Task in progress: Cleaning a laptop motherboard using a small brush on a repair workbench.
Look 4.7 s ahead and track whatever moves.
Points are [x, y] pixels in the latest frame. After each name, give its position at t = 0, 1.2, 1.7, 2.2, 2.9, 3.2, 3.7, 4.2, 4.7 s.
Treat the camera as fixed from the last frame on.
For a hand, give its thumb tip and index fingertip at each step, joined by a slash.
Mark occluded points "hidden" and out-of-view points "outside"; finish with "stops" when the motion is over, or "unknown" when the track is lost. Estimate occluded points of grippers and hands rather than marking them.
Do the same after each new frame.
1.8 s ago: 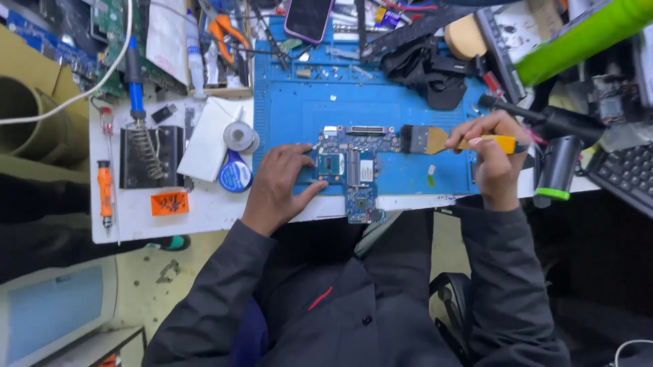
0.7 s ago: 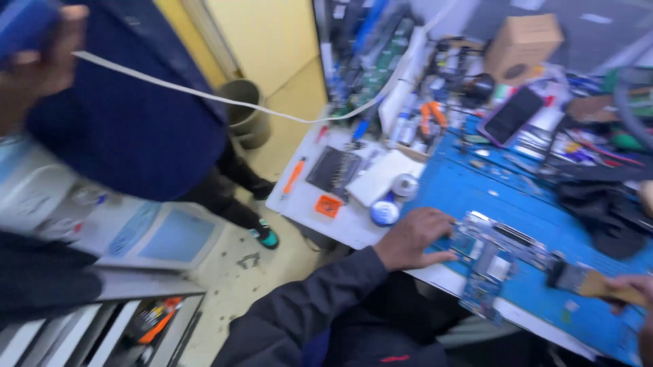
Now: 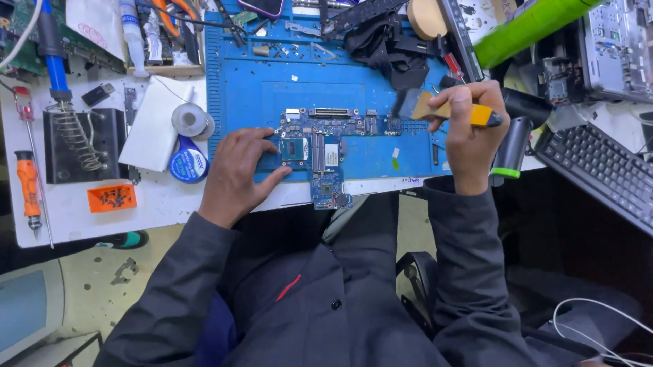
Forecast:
yellow-handled brush with black bristles: [441, 109] [442, 117] [443, 108] [437, 115] [444, 119] [443, 120] [442, 123] [410, 124] [399, 105]
right hand: [461, 88]/[447, 101] [451, 88]/[440, 105] [457, 84]/[441, 102] [460, 84]/[442, 103] [465, 81]/[444, 107] [465, 84]/[443, 108] [471, 81]/[446, 105] [398, 137]/[399, 105] [394, 100]/[392, 92]

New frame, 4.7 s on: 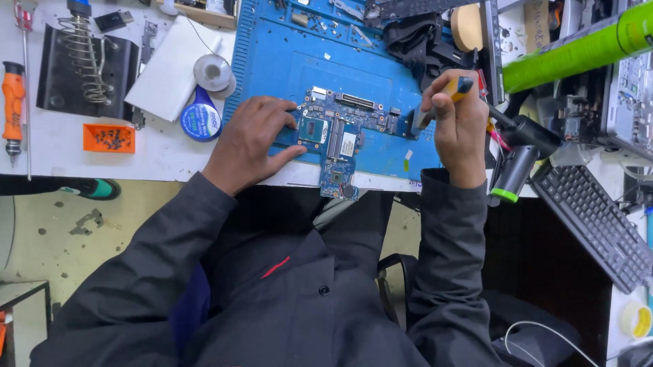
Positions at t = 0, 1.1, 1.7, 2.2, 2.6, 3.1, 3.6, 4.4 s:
yellow-handled brush with black bristles: [437, 104] [469, 105] [479, 112] [474, 111] [476, 107] [472, 113] [477, 113] [461, 121]
right hand: [437, 97]/[429, 90] [488, 88]/[461, 83] [524, 90]/[485, 85] [514, 89]/[482, 86] [510, 92]/[479, 85] [505, 91]/[475, 87] [500, 94]/[478, 93] [467, 112]/[458, 113]

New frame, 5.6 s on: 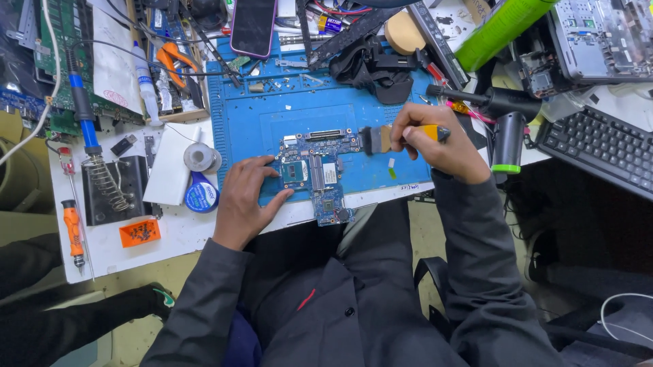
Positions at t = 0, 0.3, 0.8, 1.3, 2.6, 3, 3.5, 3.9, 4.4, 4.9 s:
yellow-handled brush with black bristles: [401, 137] [401, 144] [401, 131] [437, 113] [409, 124] [408, 105] [408, 132] [394, 110] [380, 134] [375, 137]
right hand: [406, 130]/[394, 139] [402, 130]/[390, 142] [395, 121]/[386, 129] [443, 81]/[443, 92] [416, 96]/[407, 110] [417, 87]/[405, 99] [414, 88]/[405, 106] [416, 81]/[405, 79] [382, 118]/[382, 140] [371, 105]/[372, 137]

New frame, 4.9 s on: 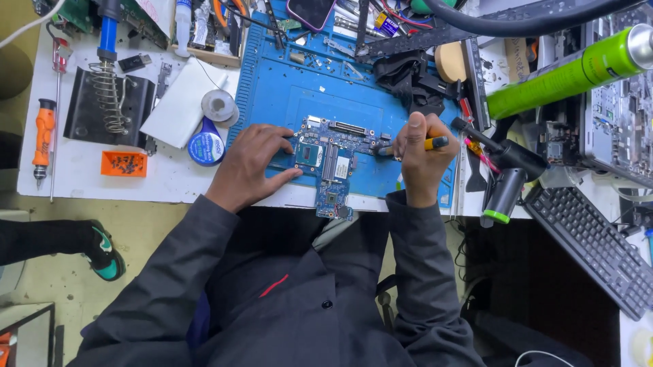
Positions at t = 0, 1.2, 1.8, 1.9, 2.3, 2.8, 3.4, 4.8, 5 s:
yellow-handled brush with black bristles: [407, 147] [423, 141] [424, 127] [423, 141] [410, 132] [404, 134] [405, 138] [436, 139] [439, 137]
right hand: [417, 115]/[404, 146] [436, 114]/[436, 124] [431, 111]/[428, 118] [437, 112]/[428, 122] [413, 118]/[410, 124] [404, 121]/[401, 128] [405, 122]/[402, 130] [459, 127]/[449, 132] [464, 126]/[454, 130]

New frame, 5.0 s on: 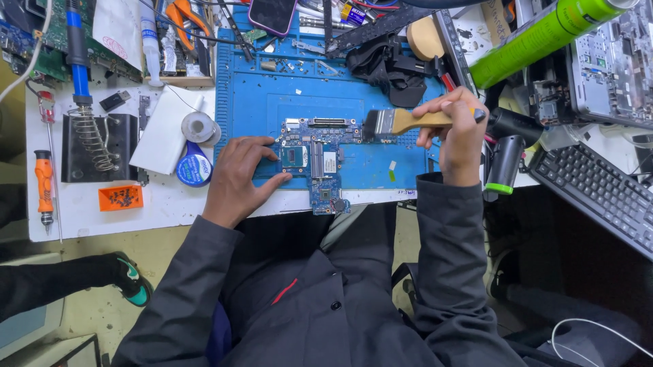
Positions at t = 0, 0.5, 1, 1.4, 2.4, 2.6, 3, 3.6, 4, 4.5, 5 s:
right hand: [444, 104]/[434, 111] [449, 95]/[435, 109] [457, 93]/[443, 107] [456, 90]/[442, 106] [453, 91]/[440, 111] [454, 90]/[440, 108] [447, 91]/[434, 111] [446, 91]/[433, 117] [458, 87]/[438, 112] [460, 88]/[441, 113] [452, 94]/[438, 115]

